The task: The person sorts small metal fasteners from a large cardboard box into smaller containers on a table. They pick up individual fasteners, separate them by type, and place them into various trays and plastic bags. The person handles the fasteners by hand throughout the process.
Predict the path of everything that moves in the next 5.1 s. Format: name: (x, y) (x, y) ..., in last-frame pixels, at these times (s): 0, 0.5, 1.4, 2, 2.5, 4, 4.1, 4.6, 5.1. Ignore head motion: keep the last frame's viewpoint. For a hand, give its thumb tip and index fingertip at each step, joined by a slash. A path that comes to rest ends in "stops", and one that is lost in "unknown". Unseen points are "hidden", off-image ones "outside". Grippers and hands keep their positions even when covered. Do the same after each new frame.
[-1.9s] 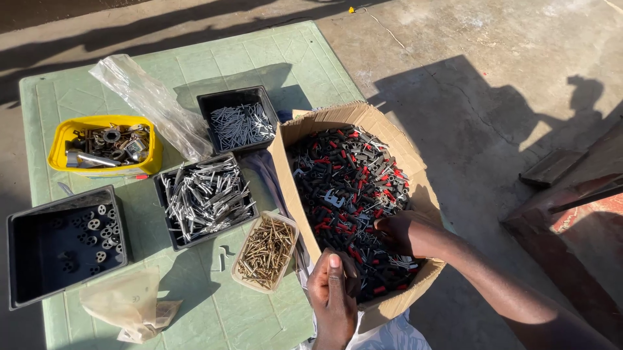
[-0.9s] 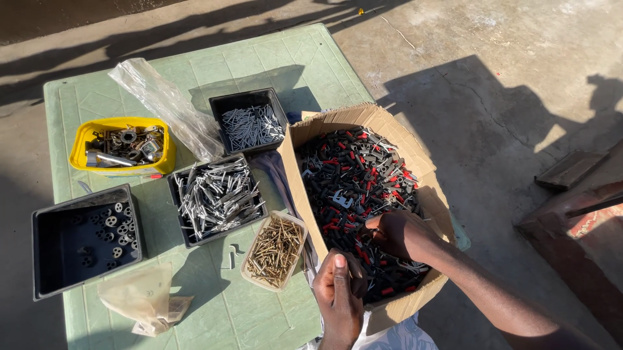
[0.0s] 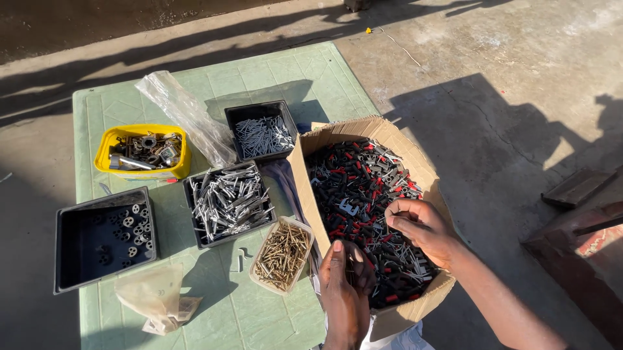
first handful of brass screws: (351, 266) (364, 262) (268, 296) hidden hidden hidden hidden hidden hidden
left hand: (337, 241)/(358, 265) (346, 237)/(360, 238) (250, 284)/(263, 275) (239, 233)/(273, 217) (249, 269)/(261, 252) (394, 224)/(385, 232) (389, 228)/(379, 225) (349, 219)/(354, 222) (350, 219)/(352, 226)
right hand: (385, 219)/(391, 226) (366, 262)/(342, 256) (409, 247)/(401, 245) (395, 266)/(391, 254) (442, 218)/(436, 204) (399, 231)/(391, 230) (397, 235)/(392, 216) (407, 229)/(411, 228) (408, 209)/(416, 220)

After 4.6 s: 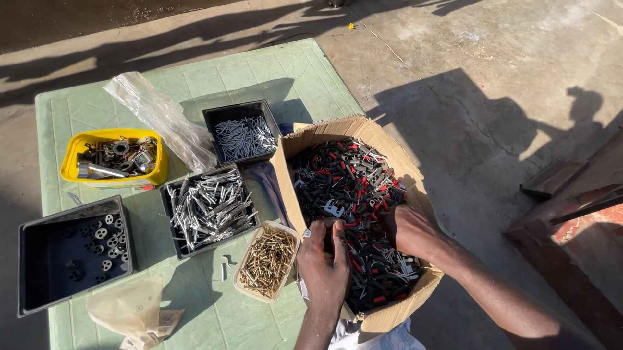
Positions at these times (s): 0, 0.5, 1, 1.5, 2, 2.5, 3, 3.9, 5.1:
left hand: (335, 226)/(340, 229) (336, 227)/(339, 232) (337, 227)/(336, 234) (307, 228)/(335, 231) (292, 234)/(322, 233) (292, 236)/(324, 235) (289, 236)/(320, 234) (295, 235)/(326, 238) (302, 232)/(328, 238)
right hand: (394, 229)/(398, 229) (394, 208)/(403, 220) (393, 207)/(381, 206) (405, 221)/(395, 224) (394, 212)/(388, 218) (395, 212)/(388, 216) (388, 228)/(384, 228) (393, 253)/(398, 252) (386, 246)/(401, 255)

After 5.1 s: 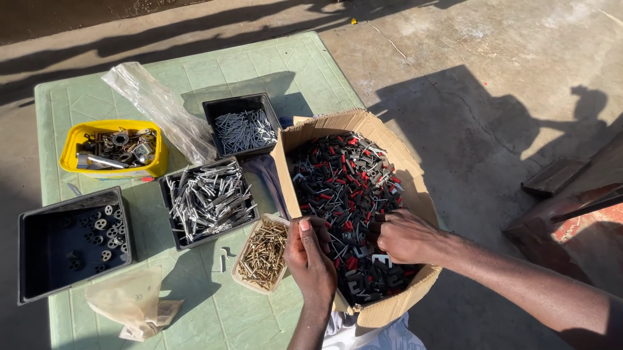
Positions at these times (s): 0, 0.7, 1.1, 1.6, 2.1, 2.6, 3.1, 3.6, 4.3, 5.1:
second handful of brass screws: hidden hidden hidden hidden hidden hidden hidden hidden (324, 218) (336, 204)
left hand: (301, 223)/(327, 229) (304, 222)/(327, 232) (305, 223)/(328, 230) (307, 223)/(328, 230) (312, 221)/(325, 229) (312, 221)/(324, 233) (312, 220)/(324, 233) (358, 216)/(357, 192) (312, 199)/(330, 203) (326, 202)/(332, 221)
right hand: (386, 240)/(400, 249) (390, 233)/(401, 240) (397, 239)/(393, 235) (401, 251)/(409, 252) (405, 221)/(409, 225) (379, 188)/(382, 186) (392, 220)/(364, 205) (370, 212)/(356, 212) (365, 191)/(362, 185) (402, 197)/(392, 192)

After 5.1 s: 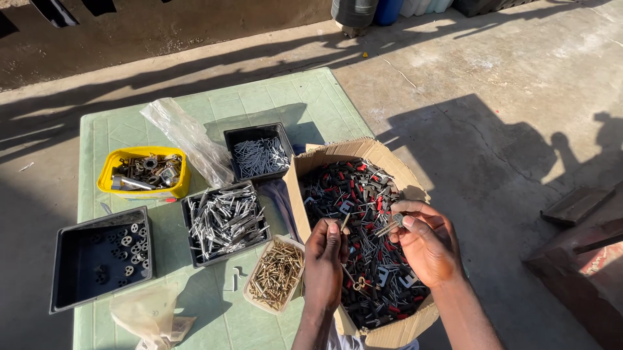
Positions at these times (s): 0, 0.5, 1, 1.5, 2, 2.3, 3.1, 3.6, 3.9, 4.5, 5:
second handful of brass screws: (344, 225) (373, 238) (364, 230) (371, 243) (346, 246) (342, 256) (341, 250) (354, 249) (334, 252) (335, 256) (342, 256)
left hand: (334, 223)/(340, 241) (367, 231)/(365, 252) (363, 231)/(371, 243) (376, 229)/(370, 255) (330, 224)/(349, 231) (323, 226)/(340, 241) (330, 226)/(339, 240) (344, 227)/(353, 237) (324, 224)/(339, 242) (325, 227)/(341, 242) (339, 226)/(343, 246)
right hand: (406, 220)/(398, 215) (394, 237)/(382, 223) (384, 239)/(377, 230) (415, 241)/(404, 233) (397, 235)/(387, 222) (408, 231)/(388, 226) (404, 230)/(395, 236) (383, 228)/(379, 228) (401, 276)/(405, 280) (403, 279)/(414, 278) (389, 231)/(389, 239)

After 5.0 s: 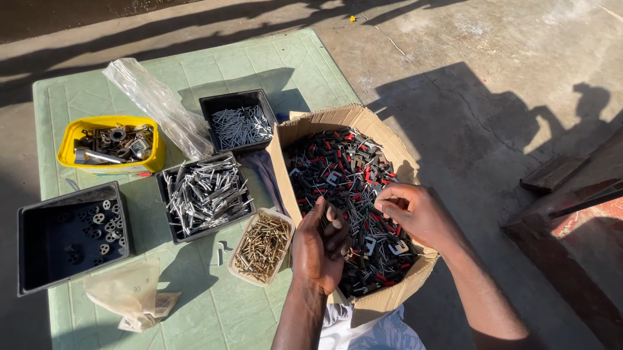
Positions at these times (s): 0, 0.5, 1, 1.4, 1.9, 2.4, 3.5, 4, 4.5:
second handful of brass screws: (328, 229) (297, 226) (303, 223) (313, 222) (326, 221) (313, 221) (308, 220) stops
left hand: (324, 198)/(329, 219) (290, 200)/(299, 223) (296, 198)/(306, 218) (374, 230)/(370, 220) (349, 212)/(348, 219) (327, 204)/(333, 222) (318, 203)/(326, 223) stops
right hand: (376, 202)/(376, 210) (373, 250)/(367, 251) (355, 242)/(350, 233) (368, 217)/(366, 205) (354, 231)/(343, 224) (390, 228)/(391, 231) (372, 214)/(380, 217) (380, 208)/(391, 208) (383, 220)/(391, 218)

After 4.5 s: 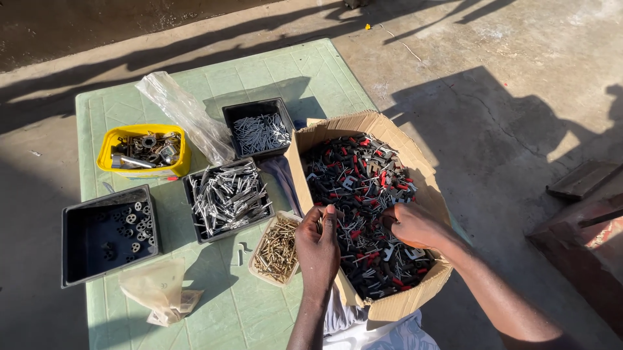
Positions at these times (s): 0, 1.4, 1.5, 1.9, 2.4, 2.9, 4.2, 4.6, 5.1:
right hand: (397, 225)/(405, 223) (404, 245)/(409, 241) (407, 245)/(399, 243) (400, 248)/(418, 254) (395, 211)/(390, 216) (395, 225)/(393, 227) (377, 228)/(381, 231) (392, 213)/(381, 218) (400, 209)/(395, 192)

